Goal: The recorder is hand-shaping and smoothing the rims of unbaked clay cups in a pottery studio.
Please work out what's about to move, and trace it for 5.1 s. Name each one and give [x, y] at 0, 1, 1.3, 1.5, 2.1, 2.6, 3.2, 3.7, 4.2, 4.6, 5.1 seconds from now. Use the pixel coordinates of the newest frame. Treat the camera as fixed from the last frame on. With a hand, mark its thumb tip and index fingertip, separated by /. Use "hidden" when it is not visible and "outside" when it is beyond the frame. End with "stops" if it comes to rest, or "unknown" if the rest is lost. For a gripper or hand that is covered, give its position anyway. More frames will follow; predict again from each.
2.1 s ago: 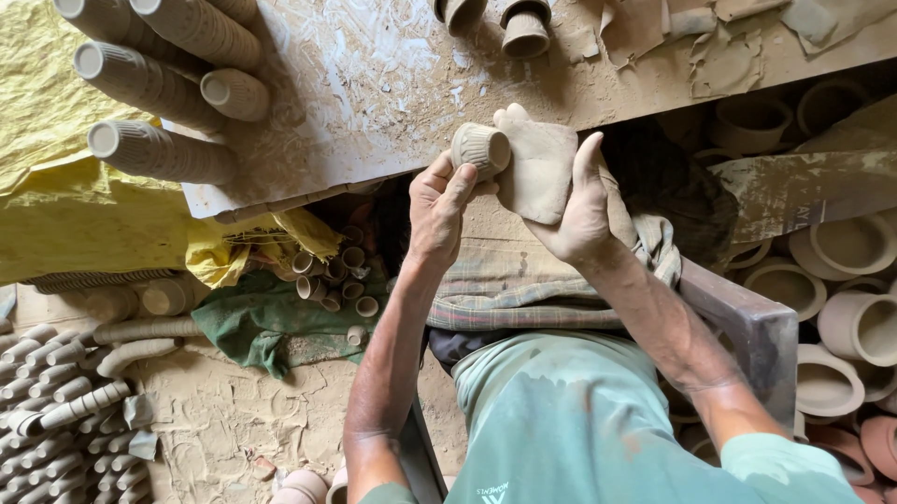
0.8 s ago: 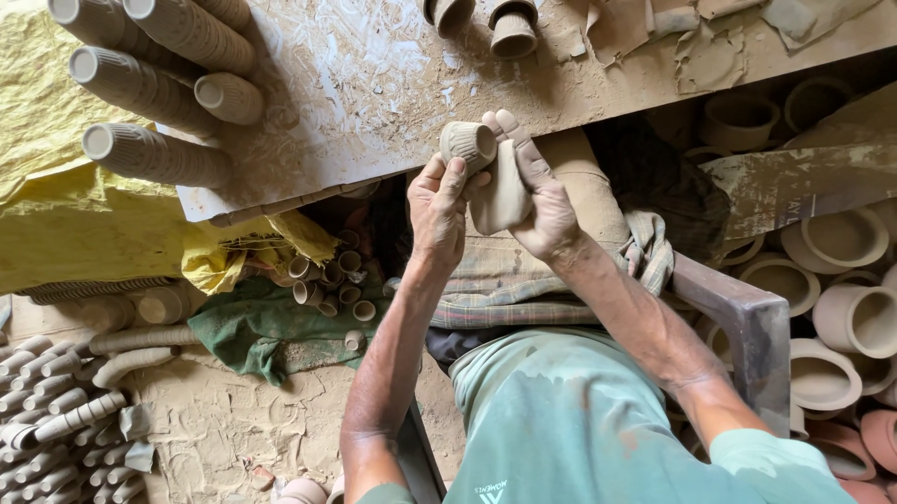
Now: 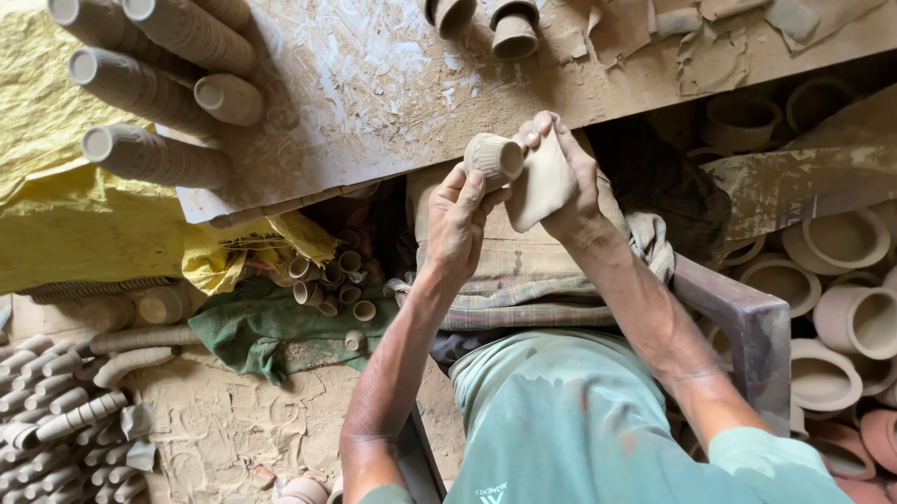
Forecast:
small ribbed clay cup: [493, 158] [524, 167] [512, 183] [509, 174] [504, 178] [501, 166] [484, 159] [472, 156] [459, 153] [470, 152] [461, 152]
dusty beige sanding pad: [541, 182] [571, 168] [570, 168] [560, 179] [561, 170] [534, 181] [547, 158] [504, 141] [494, 142] [504, 144] [494, 137]
left hand: [475, 173]/[489, 157] [521, 205]/[533, 191] [491, 181]/[509, 178] [489, 185]/[508, 177] [501, 192]/[513, 183] [505, 190]/[507, 167] [485, 178]/[488, 161] [484, 183]/[487, 168] [461, 168]/[462, 149] [466, 169]/[470, 151] [468, 168]/[465, 149]
right hand: [564, 121]/[547, 136] [525, 128]/[516, 133] [557, 116]/[553, 120] [535, 126]/[538, 136] [534, 112]/[536, 120] [529, 138]/[524, 134] [549, 177]/[537, 142] [500, 178]/[490, 130] [494, 183]/[482, 145] [512, 152]/[489, 124] [496, 172]/[484, 134]

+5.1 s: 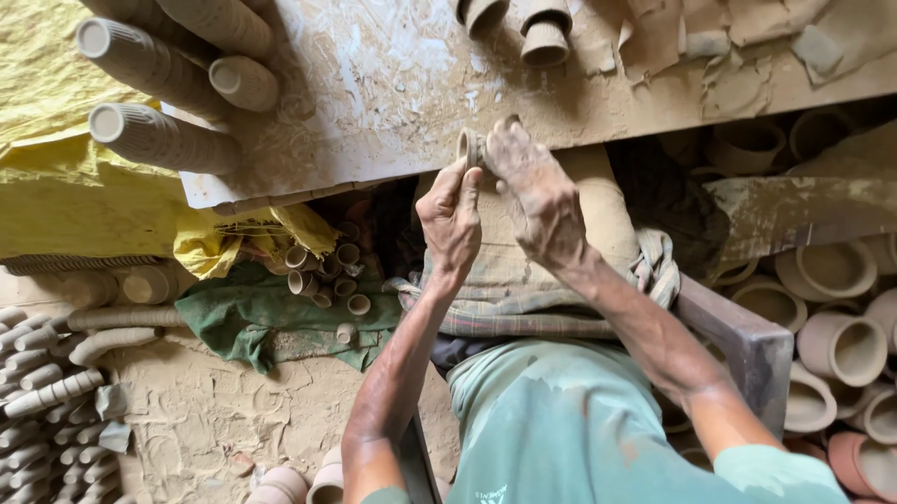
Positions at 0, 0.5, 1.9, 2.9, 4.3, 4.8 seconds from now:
small ribbed clay cup: [472, 150] [470, 142] [471, 145] [464, 144] [460, 135] [456, 126]
dusty beige sanding pad: [507, 137] [503, 134] [496, 167] [524, 151] [513, 117] [497, 123]
left hand: [479, 167]/[477, 147] [474, 166]/[470, 145] [463, 160]/[481, 146] [458, 152]/[477, 145] [464, 147]/[477, 149] [457, 144]/[469, 145]
right hand: [508, 173]/[497, 133] [497, 185]/[489, 146] [489, 205]/[481, 168] [494, 188]/[478, 154] [490, 155]/[476, 112] [482, 152]/[469, 127]

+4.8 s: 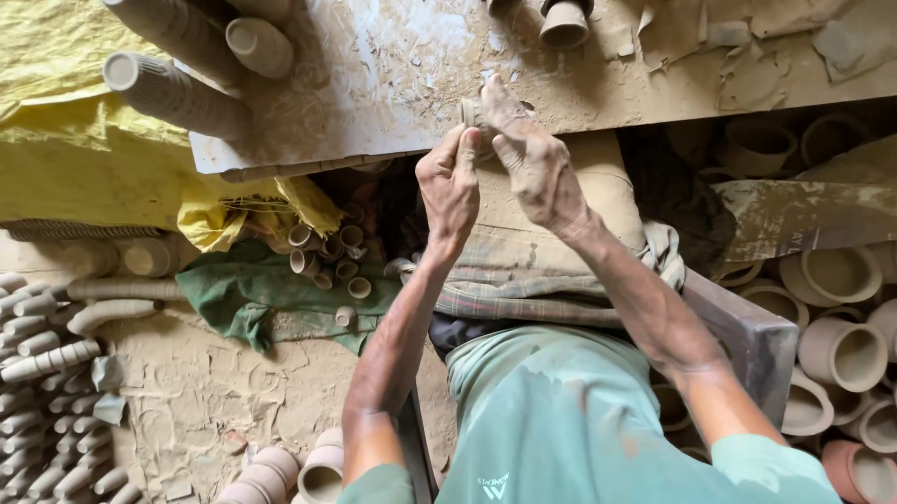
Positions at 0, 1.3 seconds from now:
small ribbed clay cup: [472, 116] [491, 122]
dusty beige sanding pad: [513, 115] [529, 145]
left hand: [473, 133]/[484, 136] [507, 148]/[512, 131]
right hand: [497, 143]/[485, 118] [556, 120]/[516, 103]

